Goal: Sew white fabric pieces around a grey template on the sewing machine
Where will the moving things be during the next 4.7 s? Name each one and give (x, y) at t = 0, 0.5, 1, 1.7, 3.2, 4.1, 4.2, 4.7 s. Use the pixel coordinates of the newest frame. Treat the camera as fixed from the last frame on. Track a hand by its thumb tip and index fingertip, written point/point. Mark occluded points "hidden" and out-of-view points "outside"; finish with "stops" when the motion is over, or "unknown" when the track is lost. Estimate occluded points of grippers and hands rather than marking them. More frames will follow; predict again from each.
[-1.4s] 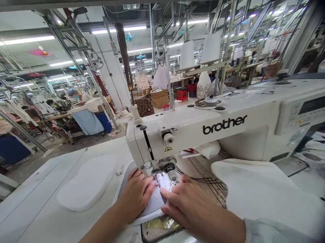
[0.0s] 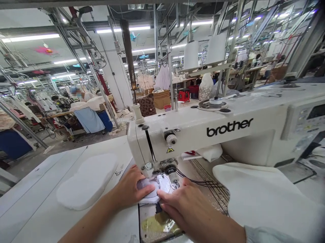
grey template: (136, 182) (135, 178) (133, 177) (131, 178) (125, 192) (120, 208) (120, 208) (123, 212)
white shaped fabric piece: (141, 189) (140, 185) (138, 184) (135, 185) (128, 194) (126, 208) (126, 208) (129, 212)
left hand: (152, 186)/(142, 191) (153, 182)/(145, 189) (151, 183)/(152, 182) (148, 184)/(155, 188) (146, 194)/(157, 189) (150, 201)/(157, 188) (149, 200)/(157, 187) (150, 203)/(159, 189)
right hand: (166, 203)/(164, 204) (165, 200)/(164, 202) (168, 200)/(165, 205) (166, 199)/(163, 202) (166, 200)/(163, 198) (169, 200)/(165, 203) (170, 201)/(164, 202) (174, 200)/(164, 204)

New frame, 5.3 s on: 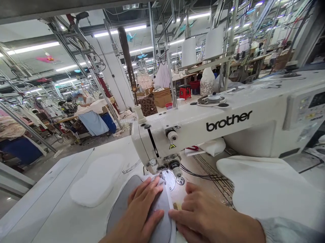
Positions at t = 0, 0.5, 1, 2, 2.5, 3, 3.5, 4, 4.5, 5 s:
grey template: (137, 211) (138, 214) (141, 211) (133, 212) (107, 216) (67, 221) stops
white shaped fabric piece: (141, 211) (142, 216) (143, 218) (164, 210) (142, 212) (139, 203) (136, 193) (135, 191) (134, 192) (132, 196)
left hand: (160, 209)/(164, 188) (161, 212)/(164, 187) (160, 214)/(160, 190) (110, 202)/(109, 190) unknown
right hand: (180, 219)/(184, 228) (178, 227)/(180, 233) outside (173, 242)/outside outside (172, 224)/(184, 242) (174, 205)/(178, 214) (174, 199)/(178, 208) (173, 186)/(175, 195) (173, 186)/(177, 193)

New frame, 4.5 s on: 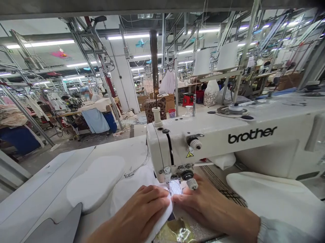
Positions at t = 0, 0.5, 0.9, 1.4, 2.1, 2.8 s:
white shaped fabric piece: (137, 199) (135, 204) (136, 212) (138, 215) (143, 219) (144, 214)
left hand: (163, 210)/(176, 206) (164, 207)/(174, 199) (165, 209)/(172, 195) (164, 212)/(171, 198) (165, 216)/(170, 200) (165, 207)/(167, 191)
right hand: (180, 198)/(181, 208) (180, 198)/(183, 206) (181, 196)/(189, 205) (183, 226)/(191, 239) (186, 224)/(196, 239) (184, 223)/(193, 236)

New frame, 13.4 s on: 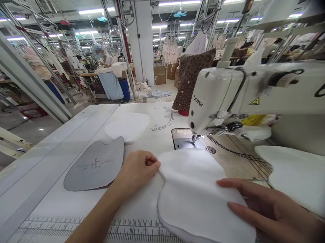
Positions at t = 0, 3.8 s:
white shaped fabric piece: (201, 192) (199, 186)
left hand: (158, 163)/(157, 171) (175, 171)/(184, 152)

